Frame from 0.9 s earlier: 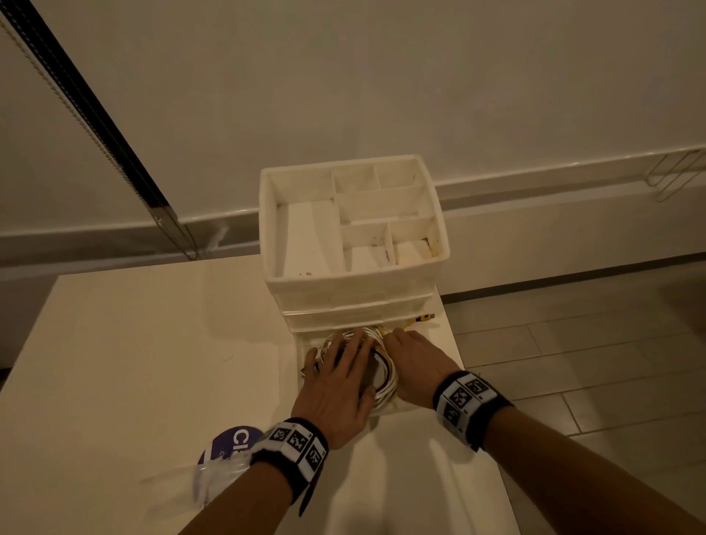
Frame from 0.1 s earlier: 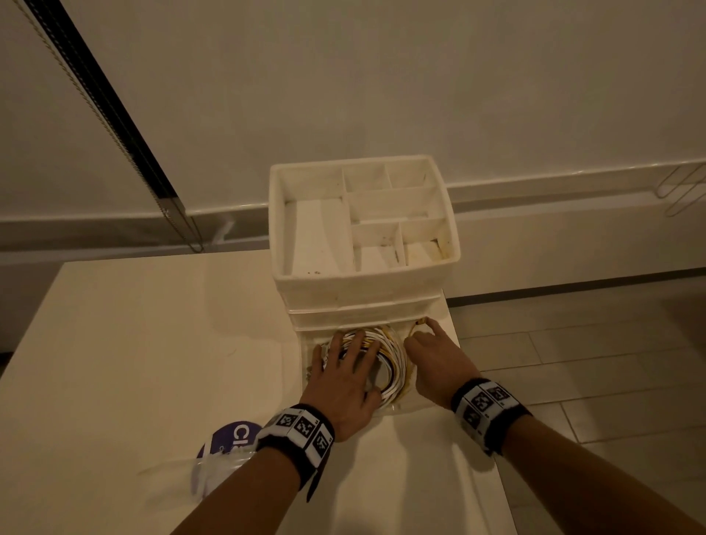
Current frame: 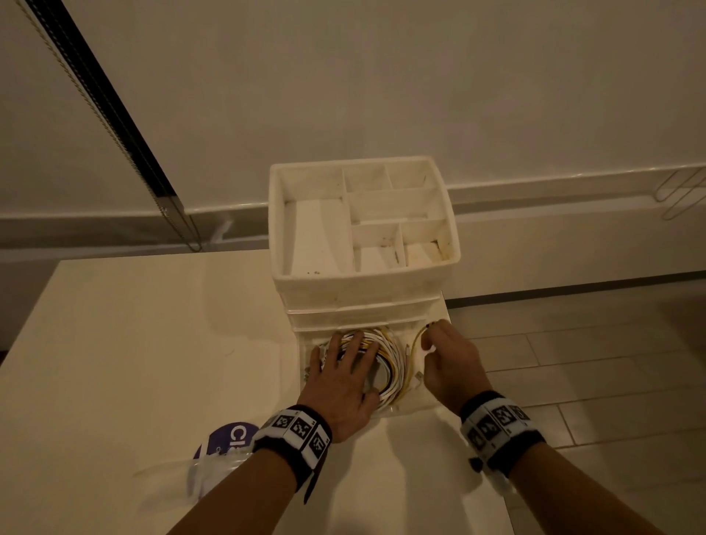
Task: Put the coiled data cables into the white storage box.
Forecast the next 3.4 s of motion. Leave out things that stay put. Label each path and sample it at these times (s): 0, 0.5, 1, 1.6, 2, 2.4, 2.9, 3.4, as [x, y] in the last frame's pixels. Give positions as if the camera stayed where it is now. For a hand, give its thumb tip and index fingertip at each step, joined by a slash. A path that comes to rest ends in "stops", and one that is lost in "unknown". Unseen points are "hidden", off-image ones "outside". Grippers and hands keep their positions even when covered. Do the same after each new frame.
coiled bundle of white, yellow and black data cables: [366, 368] [365, 367] [365, 369] [359, 371] [359, 371] [358, 355] [351, 350] hidden
clear plastic drawer of the white storage box: [376, 372] [376, 372] [376, 372] [366, 375] [368, 372] [363, 359] [360, 354] [359, 332]
left hand: [376, 389]/[373, 344] [375, 387]/[371, 341] [366, 374]/[366, 337] [318, 368]/[284, 311] [311, 365]/[298, 310] [306, 347]/[297, 308] [322, 400]/[297, 309] [306, 340]/[291, 330]
right hand: [434, 350]/[421, 346] [446, 326]/[446, 324] [412, 322]/[419, 322] [404, 323]/[421, 309] [425, 339]/[418, 305] [423, 325]/[414, 302] [411, 389]/[406, 304] [410, 331]/[420, 316]

